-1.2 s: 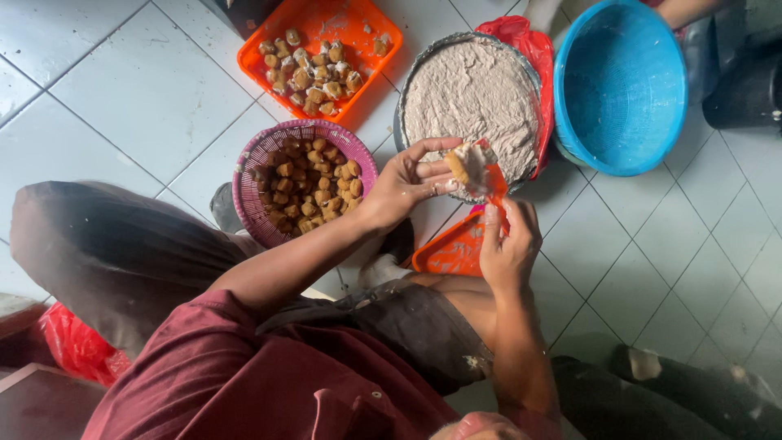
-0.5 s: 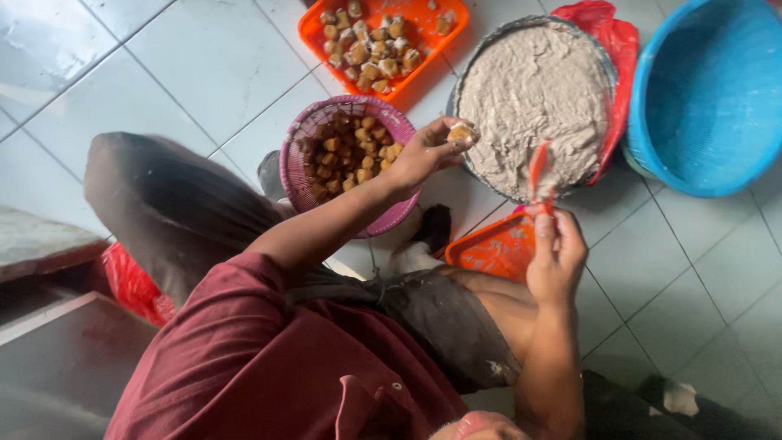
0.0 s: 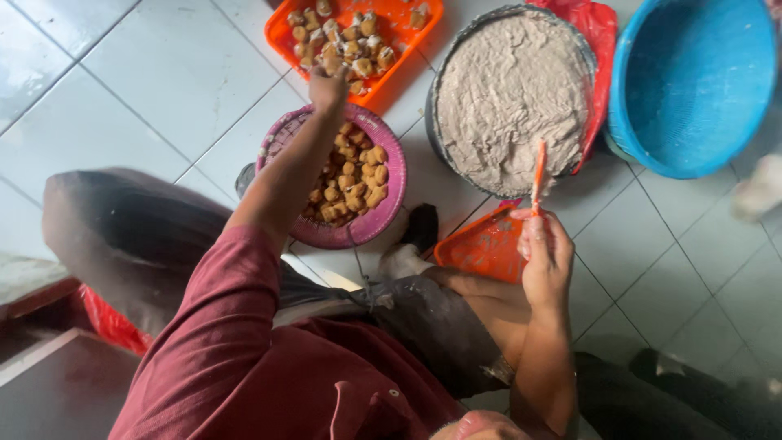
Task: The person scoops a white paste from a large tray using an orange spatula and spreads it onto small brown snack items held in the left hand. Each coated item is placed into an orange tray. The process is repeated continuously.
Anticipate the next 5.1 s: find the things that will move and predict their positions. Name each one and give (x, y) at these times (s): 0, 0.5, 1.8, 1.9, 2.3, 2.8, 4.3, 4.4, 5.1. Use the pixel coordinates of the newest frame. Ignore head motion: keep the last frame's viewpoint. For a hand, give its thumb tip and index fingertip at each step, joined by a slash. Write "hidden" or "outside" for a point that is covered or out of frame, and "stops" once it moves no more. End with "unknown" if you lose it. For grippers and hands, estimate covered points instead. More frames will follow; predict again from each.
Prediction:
orange spatula: (539, 178) (518, 171) (599, 194) (610, 192) (625, 196) (703, 297) (488, 324) (503, 333) (636, 407)
empty orange tray smeared with paste: (486, 246) (486, 246) (486, 246) (486, 246) (486, 246) (486, 246) (506, 274) (514, 272) (684, 343)
left hand: (350, 58)/(338, 60) (354, 114)/(352, 104) (340, 201)/(340, 185) (340, 200)/(341, 187) (345, 203)/(340, 187) (336, 213)/(335, 189) (325, 210)/(322, 189) (327, 208)/(323, 189) (334, 209)/(333, 196)
right hand: (535, 217)/(517, 218) (526, 213)/(498, 215) (591, 229)/(550, 221) (598, 229)/(556, 221) (610, 232)/(571, 222) (698, 314)/(669, 289) (486, 311)/(474, 304) (498, 317)/(484, 307) (629, 357)/(633, 346)

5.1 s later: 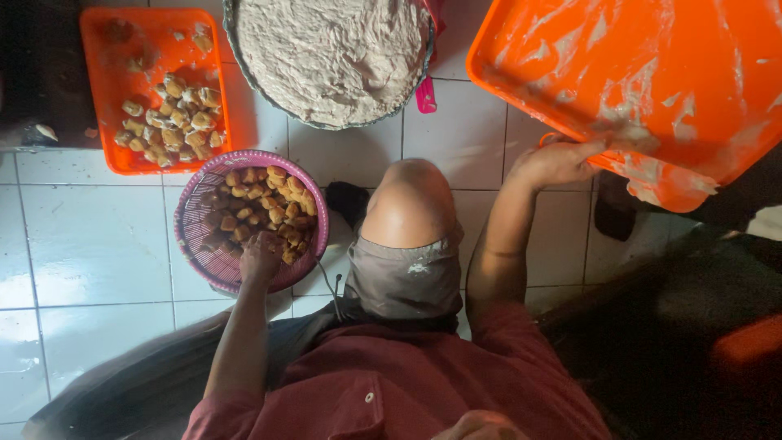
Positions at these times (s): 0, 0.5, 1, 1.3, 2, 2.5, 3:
orange spatula: (654, 174) (628, 200) (603, 143) (587, 106) (544, 9) (373, 74) outside
empty orange tray smeared with paste: (635, 81) (590, 95) (474, 158) (434, 140) (436, 150) stops
left hand: (283, 241)/(274, 233) (281, 235)/(271, 228) (262, 226)/(255, 221) (257, 225)/(254, 222) (270, 225)/(265, 214) (265, 221)/(261, 214) (259, 145)/(263, 133)
right hand: (609, 136)/(610, 122) (604, 163)/(599, 156) (539, 144)/(538, 146) (537, 135)/(540, 138) (522, 54)/(535, 39) (369, 69)/(368, 80) (365, 23)/(370, 32)

